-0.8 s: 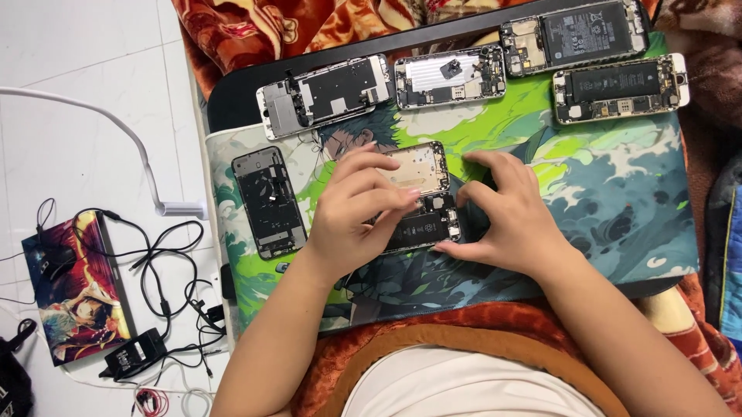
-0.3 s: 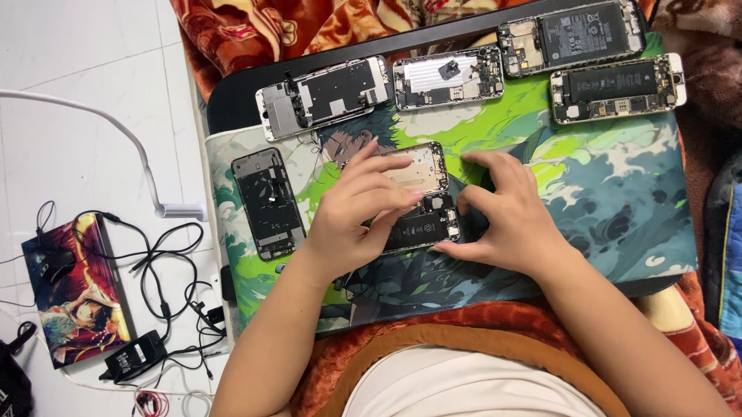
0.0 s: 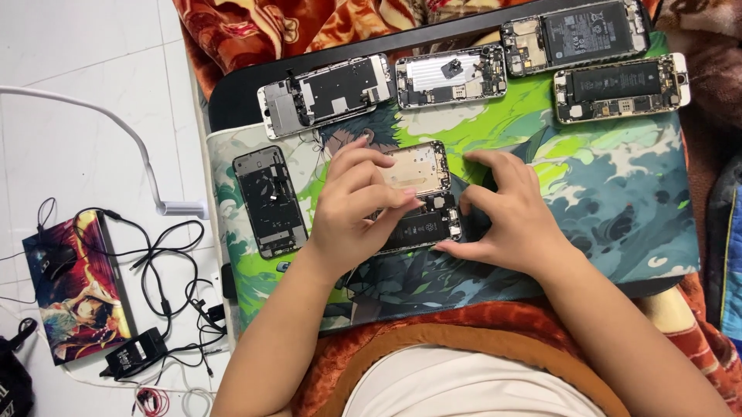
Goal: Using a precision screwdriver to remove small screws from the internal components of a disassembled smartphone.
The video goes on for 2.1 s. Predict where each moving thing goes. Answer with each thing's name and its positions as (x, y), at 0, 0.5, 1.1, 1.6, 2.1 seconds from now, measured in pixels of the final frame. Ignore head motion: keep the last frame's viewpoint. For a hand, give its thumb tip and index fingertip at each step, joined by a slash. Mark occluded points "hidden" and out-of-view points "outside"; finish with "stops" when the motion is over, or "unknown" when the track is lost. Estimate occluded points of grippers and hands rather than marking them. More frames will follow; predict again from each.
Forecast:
small black phone component with flex cable: (422, 205) (421, 193) (409, 169) (431, 190) (440, 197)
left hand: (419, 196)/(416, 196) (409, 189)/(419, 179) (400, 163)/(399, 149) (418, 183)/(411, 167) (428, 189)/(425, 177)
right hand: (438, 239)/(469, 213) (437, 243)/(468, 215) (443, 227)/(467, 197) (449, 204)/(453, 195) (455, 201)/(456, 202)

